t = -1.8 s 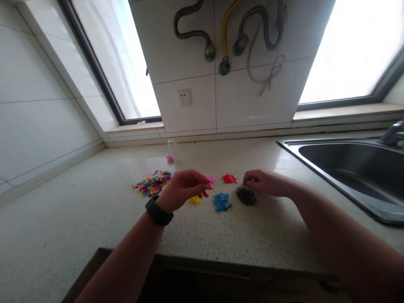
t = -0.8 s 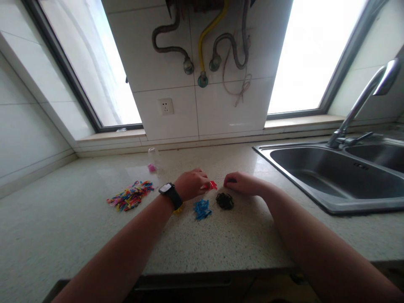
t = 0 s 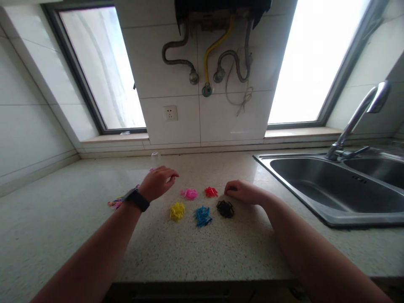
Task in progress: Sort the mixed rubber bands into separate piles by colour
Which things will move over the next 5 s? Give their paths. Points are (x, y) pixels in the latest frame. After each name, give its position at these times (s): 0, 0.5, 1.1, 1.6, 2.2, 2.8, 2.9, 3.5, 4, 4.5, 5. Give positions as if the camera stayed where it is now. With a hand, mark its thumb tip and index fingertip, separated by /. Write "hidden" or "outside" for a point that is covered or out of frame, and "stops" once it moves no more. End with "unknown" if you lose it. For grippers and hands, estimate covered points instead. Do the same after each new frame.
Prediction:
pink rubber band: hidden hidden hidden hidden (194, 184) (190, 183) (189, 183) (191, 181) (190, 185) (191, 192) hidden
left hand: (174, 178)/(179, 178) (148, 173)/(153, 171) (147, 172)/(153, 170) (148, 172)/(153, 171) (151, 173)/(156, 172) (152, 174)/(158, 173) stops
right hand: (228, 193)/(225, 195) (226, 190)/(223, 191) (168, 188)/(164, 188) (164, 188)/(164, 188) (196, 183)/(197, 185) (196, 183)/(195, 185) (196, 184)/(195, 185) (197, 183)/(196, 184) (196, 185)/(195, 186) (195, 190)/(195, 192) (201, 183)/(200, 185)

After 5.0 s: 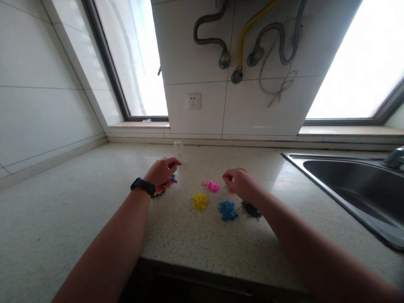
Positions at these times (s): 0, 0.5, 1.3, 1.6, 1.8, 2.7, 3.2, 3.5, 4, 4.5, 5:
blue rubber band: hidden hidden hidden hidden hidden (196, 176) (230, 191) (235, 195) (232, 191) (231, 193) (228, 208)
left hand: (176, 165)/(181, 164) (171, 167)/(174, 167) (162, 172)/(165, 172) (163, 173)/(164, 173) (163, 173)/(164, 173) (193, 175)/(194, 176) (227, 195)/(227, 194) (229, 195)/(233, 195) (227, 189)/(230, 192) (227, 194)/(228, 195) (227, 210)/(224, 208)
right hand: (225, 177)/(224, 179) (246, 170)/(245, 173) (243, 173)/(243, 176) stops

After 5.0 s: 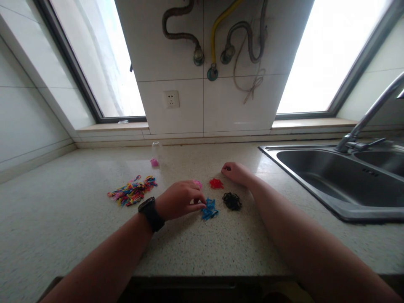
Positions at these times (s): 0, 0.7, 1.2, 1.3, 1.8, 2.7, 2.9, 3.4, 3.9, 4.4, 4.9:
red rubber band: hidden hidden hidden hidden hidden (156, 183) (156, 182) (170, 177) (193, 182) (197, 187) (198, 184)
black rubber band: hidden hidden hidden hidden hidden hidden hidden (168, 178) (191, 181) (195, 187) (195, 184)
left hand: (206, 208)/(204, 207) (180, 178)/(178, 181) (150, 159)/(154, 168) (149, 159)/(154, 168) (144, 156)/(151, 167) (143, 156)/(150, 167) (143, 156)/(150, 167) (151, 159)/(157, 171) (182, 179)/(185, 179) (195, 189)/(198, 188) (194, 187)/(195, 186)
right hand: (223, 170)/(223, 172) (223, 172)/(223, 173) (218, 169)/(216, 169) (211, 167)/(208, 167) (162, 183)/(161, 182) (160, 182)/(160, 182) (161, 181)/(161, 180) (176, 178)/(174, 179) (198, 184)/(196, 185) (203, 190)/(200, 190) (204, 187)/(201, 186)

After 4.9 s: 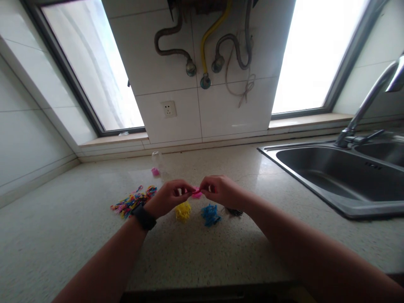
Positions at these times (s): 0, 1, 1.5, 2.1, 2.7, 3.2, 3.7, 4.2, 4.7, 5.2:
red rubber band: (198, 191) (202, 179) (205, 172) (204, 171) (204, 176) (203, 179) (203, 180) (209, 177) (216, 184) hidden
right hand: (204, 193)/(201, 193) (205, 181)/(206, 181) (208, 175)/(207, 176) (210, 173)/(209, 176) (209, 176)/(208, 180) (207, 179)/(207, 183) (208, 178)/(207, 183) (213, 176)/(212, 180) (218, 183)/(218, 185) (220, 183)/(217, 184)

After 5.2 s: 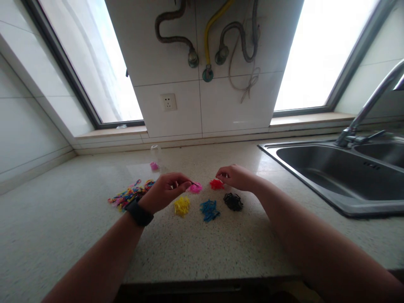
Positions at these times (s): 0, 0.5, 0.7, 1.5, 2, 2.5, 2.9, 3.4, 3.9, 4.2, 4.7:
black rubber band: (195, 184) (197, 183) (205, 189) (226, 196) (220, 196) stops
blue rubber band: hidden hidden hidden hidden hidden hidden hidden hidden (155, 187) (156, 188) (205, 157)
left hand: (191, 185)/(192, 186) (192, 187)/(195, 186) (201, 193)/(203, 191) (227, 197)/(226, 197) (180, 175)/(182, 179) (127, 159)/(135, 170) (110, 155)/(125, 165) (123, 153)/(137, 164) (127, 154)/(141, 166) (127, 154)/(141, 165) (135, 156)/(146, 167)
right hand: (220, 178)/(217, 179) (222, 172)/(220, 174) (222, 171)/(219, 173) (226, 165)/(222, 167) (226, 165)/(223, 167) (227, 164)/(225, 166) (223, 160)/(221, 159) (166, 183)/(166, 184) (158, 187)/(159, 186) (160, 187)/(160, 187) (208, 160)/(210, 160)

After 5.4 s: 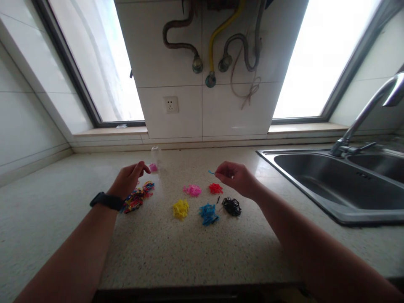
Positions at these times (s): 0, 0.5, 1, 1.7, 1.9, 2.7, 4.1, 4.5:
left hand: (144, 164)/(149, 173) (145, 165)/(149, 174) (146, 165)/(150, 175) (157, 171)/(160, 180) (176, 179)/(176, 188) (219, 199)/(217, 201) (150, 167)/(153, 171) (149, 166)/(153, 171)
right hand: (216, 176)/(217, 176) (217, 176)/(218, 175) (215, 180)/(216, 180) (215, 193)/(214, 195) (229, 172)/(226, 173) (231, 172)/(229, 173) (224, 169)/(221, 167) (168, 186)/(166, 187)

